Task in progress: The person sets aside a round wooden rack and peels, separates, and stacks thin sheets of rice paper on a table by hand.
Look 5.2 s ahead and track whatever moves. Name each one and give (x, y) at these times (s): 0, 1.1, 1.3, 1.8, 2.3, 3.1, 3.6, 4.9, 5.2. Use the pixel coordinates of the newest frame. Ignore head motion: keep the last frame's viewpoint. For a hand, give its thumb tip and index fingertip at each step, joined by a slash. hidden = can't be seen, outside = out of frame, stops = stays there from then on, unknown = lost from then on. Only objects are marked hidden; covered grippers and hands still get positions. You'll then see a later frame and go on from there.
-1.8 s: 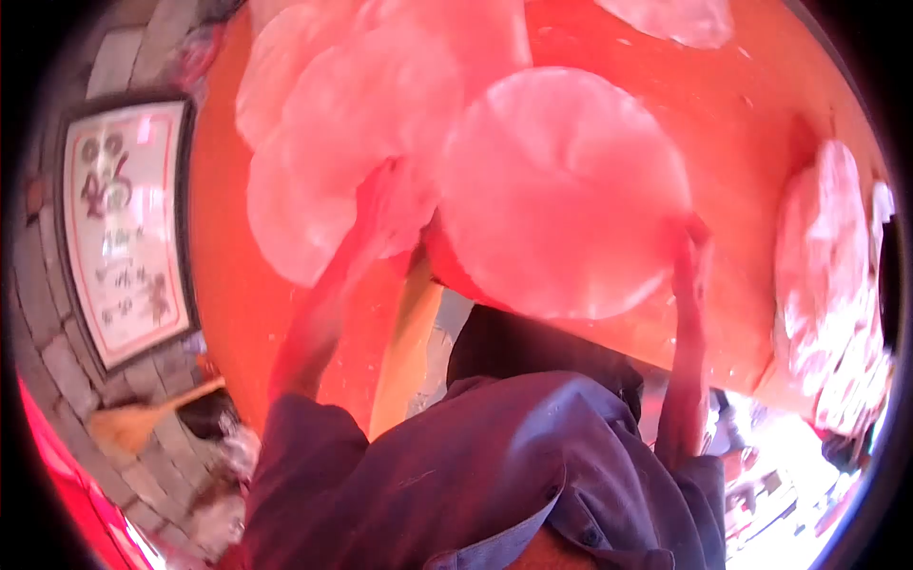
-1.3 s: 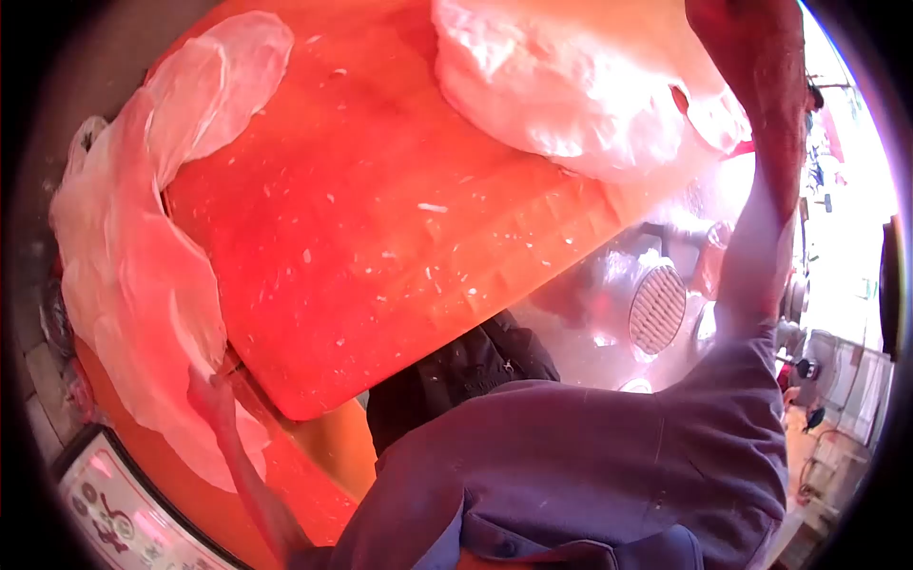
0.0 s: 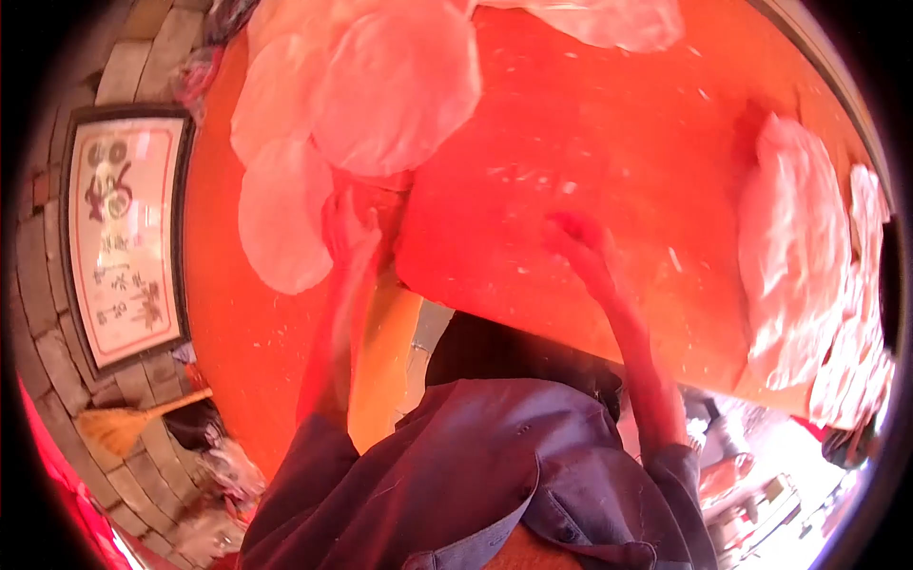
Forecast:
round rice paper sheet: (395, 91) (562, 149) (568, 157) (570, 159) (860, 192) hidden hidden hidden hidden
round rice paper sheet: (285, 214) (266, 120) (186, 78) (289, 27) stops
round rice paper sheet: (274, 97) (274, 97) (274, 97) (264, 85) (321, 102) (857, 278) (804, 256) (790, 218) (790, 218)
round rice paper sheet: hidden (402, 30) (402, 30) (402, 30) (402, 30) (402, 30) (402, 30) (512, 92) (504, 84)
left hand: (371, 210)/(353, 186) (176, 106)/(180, 91) (114, 79)/(118, 63) (285, 123)/(287, 113) (319, 110)/(317, 88) (840, 162)/(839, 161) (733, 223)/(724, 211) (569, 135)/(561, 121) (586, 119)/(573, 96)
right hand: (553, 229)/(552, 217) (653, 194)/(648, 197) (648, 210)/(643, 211) (650, 215)/(645, 212) unknown

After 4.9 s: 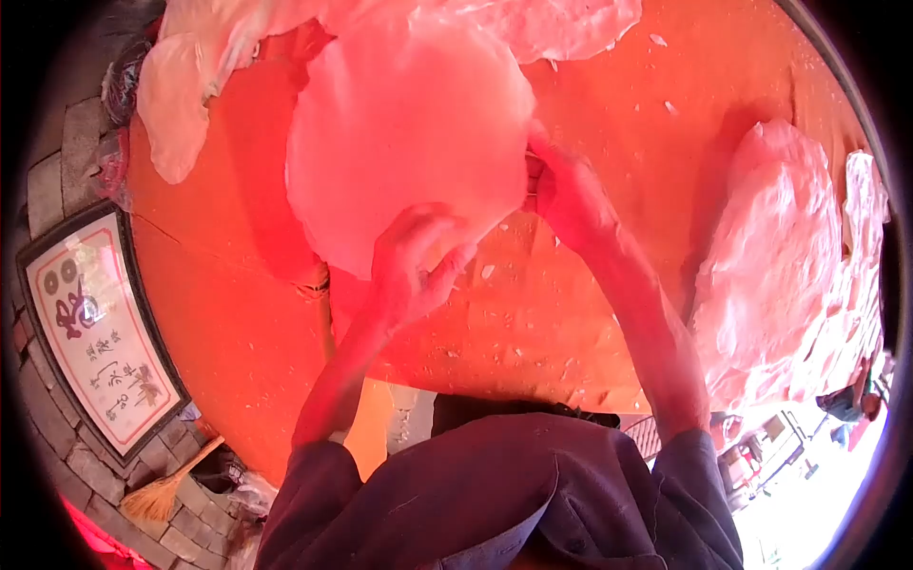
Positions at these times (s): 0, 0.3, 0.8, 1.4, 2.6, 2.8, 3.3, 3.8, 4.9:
round rice paper sheet: (411, 142) (396, 140) (487, 171) (867, 317) (791, 304) hidden hidden hidden hidden
round rice paper sheet: outside outside outside outside (877, 276) (785, 282) (783, 260) (783, 260) hidden
round rice paper sheet: (571, 24) (571, 24) (571, 24) (571, 24) outside outside (570, 137) (845, 239) (803, 383)
round rice paper sheet: hidden hidden hidden hidden outside outside outside outside (645, 345)
left hand: (467, 245)/(456, 224) (483, 228)/(464, 194) (423, 27)/(401, 10) (461, 44)/(455, 15) (547, 76)/(558, 48) (509, 46)/(517, 32) (432, 52)/(421, 31) outside (548, 343)/(553, 340)
right hand: (534, 126)/(494, 139) (517, 137)/(478, 151) (590, 211)/(581, 206) unknown

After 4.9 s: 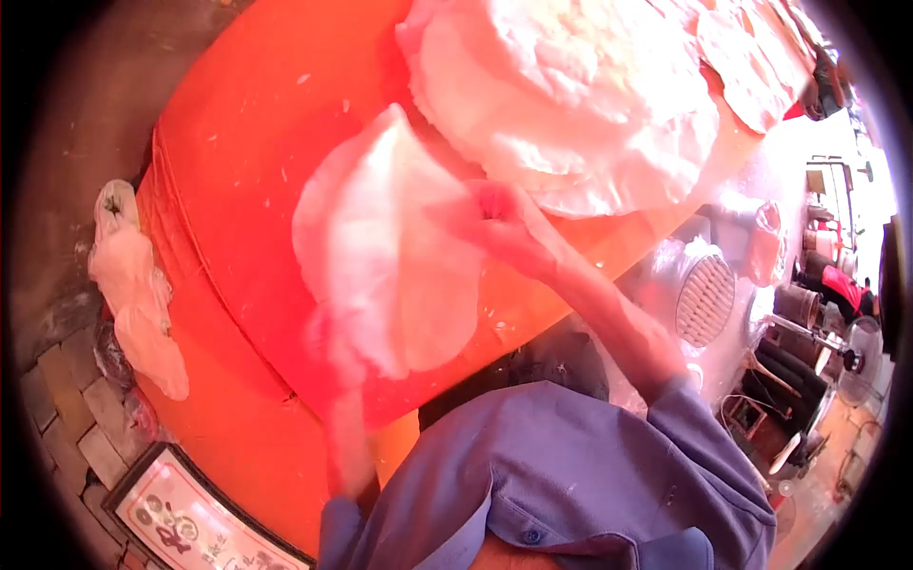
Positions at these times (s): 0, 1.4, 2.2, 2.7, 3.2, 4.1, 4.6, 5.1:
round rice paper sheet: (151, 349) (151, 349) (151, 349) (151, 349) (151, 349) (143, 351) (140, 363) (286, 363)
round rice paper sheet: (388, 249) (555, 47) (549, 71) stops
left hand: (333, 310)/(346, 306) (369, 3)/(390, 2) (370, 219)/(343, 207) (372, 218)/(350, 210) (352, 224)/(325, 217) (160, 312)/(144, 315) (129, 340)/(125, 335) (322, 403)/(315, 381)
right hand: (461, 221)/(442, 209) (556, 209)/(547, 186) outside outside (382, 90)/(366, 68) (309, 213)/(292, 175) (312, 211)/(295, 173) (317, 229)/(334, 212)

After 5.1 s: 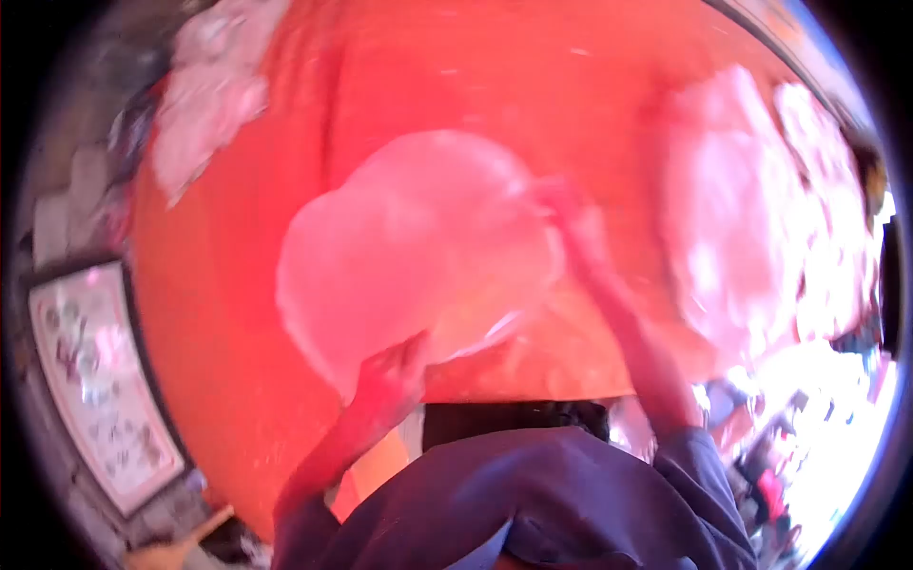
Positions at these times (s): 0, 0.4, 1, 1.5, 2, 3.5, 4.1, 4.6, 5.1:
round rice paper sheet: (378, 285) (403, 306) (508, 340) (732, 173) (746, 187) stops
round rice paper sheet: (459, 214) (451, 215) (731, 60) (713, 77) (694, 95) stops
cream cloth: (211, 93) (211, 93) (211, 93) (211, 93) (211, 93) hidden (536, 362) (503, 266) (615, 287)
left hand: (411, 357)/(424, 331) (439, 376)/(447, 349) (568, 394)/(565, 365) (859, 264)/(862, 254) (567, 255)/(561, 240) (139, 418)/(142, 384) (521, 415)/(510, 416) (328, 255)/(321, 260) (104, 80)/(199, 36)
right hand: (538, 191)/(548, 186) (523, 239)/(534, 239) (807, 182)/(804, 176) (742, 352)/(745, 345) (619, 267)/(629, 241) (532, 232)/(552, 191) (650, 402)/(652, 378) (589, 443)/(602, 418) (629, 421)/(628, 413)

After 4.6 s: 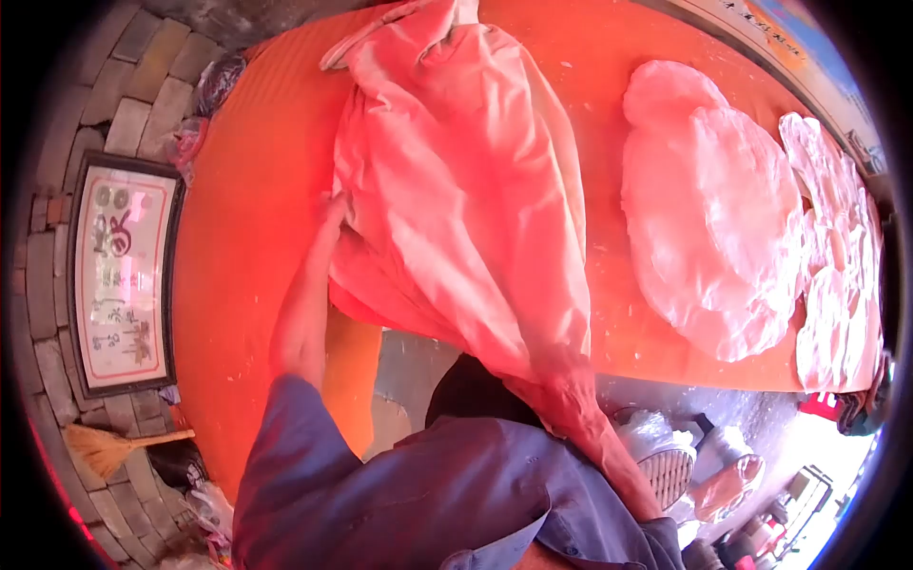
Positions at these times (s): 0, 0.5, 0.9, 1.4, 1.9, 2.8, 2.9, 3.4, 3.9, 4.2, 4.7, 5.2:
cream cloth: (459, 192) (483, 167) (817, 275) (735, 251) (747, 250) (757, 253) (762, 251) (769, 241) stops
round rice paper sheet: (823, 331) (823, 331) (823, 331) (823, 331) (823, 331) (823, 331) (823, 331) (831, 335) (843, 372) (847, 381) (870, 357) (867, 355)
left hand: (345, 187)/(340, 195) (269, 6)/(305, 7) unknown
right hand: (517, 385)/(535, 361) (548, 340)/(553, 343) (787, 388)/(780, 371) (746, 386)/(740, 386) (772, 391)/(762, 391) (810, 405)/(810, 404) (822, 398)/(820, 398) (835, 377)/(835, 375) (854, 398)/(854, 393) (860, 396)/(862, 393) unknown

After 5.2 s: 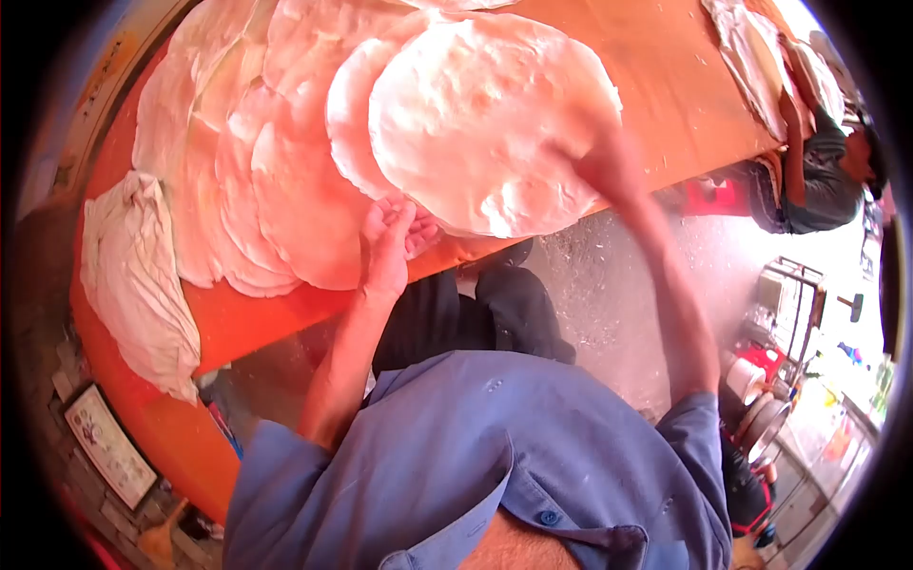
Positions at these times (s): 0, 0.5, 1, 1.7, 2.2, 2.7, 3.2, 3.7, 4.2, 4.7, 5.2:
round rice paper sheet: (495, 125) (515, 110) (517, 94) (612, 80) (749, 23) (757, 17) (763, 13) hidden hidden hidden hidden
round rice paper sheet: hidden hidden hidden (456, 109) (507, 101) (536, 76) (571, 49) (737, 18) (727, 25) stops
round rice paper sheet: outside outside outside outside outside outside outside outside outside outside (621, 7)
left hand: (408, 205)/(407, 198) (429, 192)/(426, 191) (436, 157)/(439, 148) (481, 137)/(462, 120) (474, 131)/(445, 108) unknown
right hand: (550, 149)/(571, 110) (526, 193)/(530, 193) (478, 183)/(487, 151) (639, 61)/(635, 59) unknown

